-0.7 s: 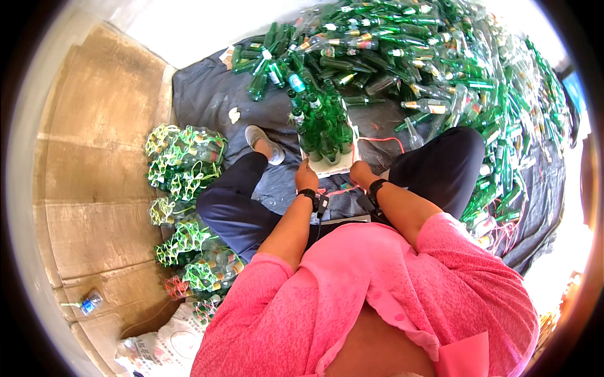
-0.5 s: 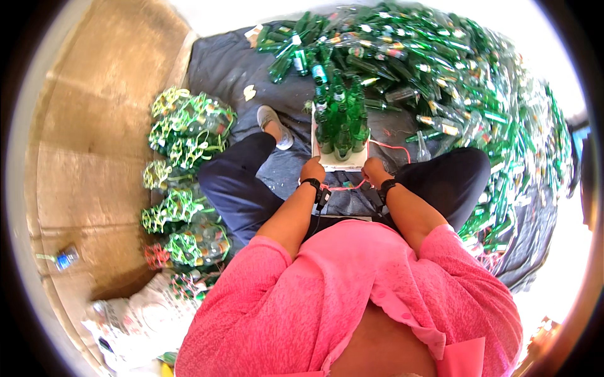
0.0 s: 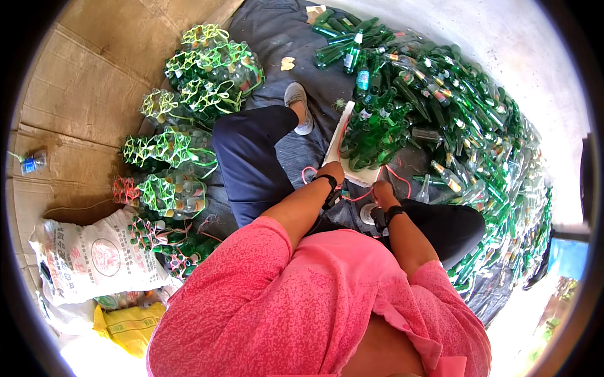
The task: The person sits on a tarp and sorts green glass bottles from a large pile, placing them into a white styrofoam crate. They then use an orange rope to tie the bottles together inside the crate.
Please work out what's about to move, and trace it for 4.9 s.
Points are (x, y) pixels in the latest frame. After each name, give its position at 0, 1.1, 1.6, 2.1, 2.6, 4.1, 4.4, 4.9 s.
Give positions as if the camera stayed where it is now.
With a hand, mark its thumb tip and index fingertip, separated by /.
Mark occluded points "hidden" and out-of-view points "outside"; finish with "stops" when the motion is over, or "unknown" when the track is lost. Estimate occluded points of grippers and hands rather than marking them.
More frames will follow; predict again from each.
orange rope: (359, 198) (338, 197) (341, 194) (343, 184) (338, 193) (337, 187) stops
left hand: (337, 170)/(336, 171) (335, 174)/(332, 177) (347, 174)/(346, 178) (345, 177)/(346, 177) (338, 175)/(339, 178) (343, 176)/(342, 181) (342, 176)/(342, 180) (339, 174)/(337, 179)
right hand: (371, 188)/(372, 193) (347, 184)/(343, 189) (341, 184)/(337, 187) (349, 184)/(348, 180) (346, 186)/(347, 186) (342, 180)/(343, 180) (342, 181)/(346, 181) (340, 188)/(339, 186)

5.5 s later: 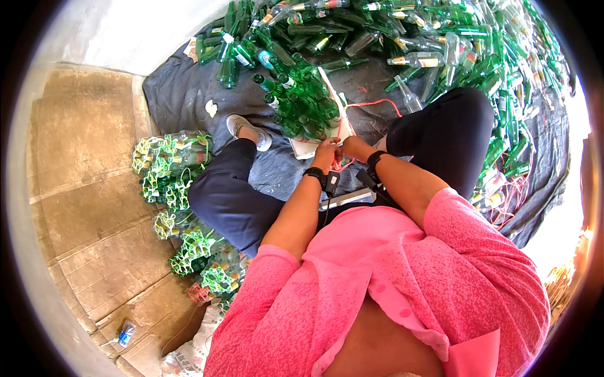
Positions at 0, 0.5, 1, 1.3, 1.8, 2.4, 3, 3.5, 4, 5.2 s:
orange rope: (339, 158) (347, 155) (345, 155) (349, 157) (352, 150) (354, 146) (349, 145) (339, 147) (335, 138) (338, 146)
left hand: (337, 144)/(339, 139) (342, 140)/(344, 141) (342, 138)/(344, 142) (344, 141)/(345, 141) (345, 140)/(345, 138) (346, 141)/(346, 140) (339, 141)/(342, 141) (333, 150)/(331, 151) (330, 148)/(327, 150) (330, 144)/(333, 146)
right hand: (342, 153)/(346, 152) (348, 143)/(351, 141) (338, 135)/(339, 137) (339, 136)/(339, 134) (347, 136)/(344, 137) (357, 129)/(359, 134) (351, 133)/(344, 133) (337, 158)/(339, 161) (320, 167)/(321, 167) (348, 149)/(350, 149)

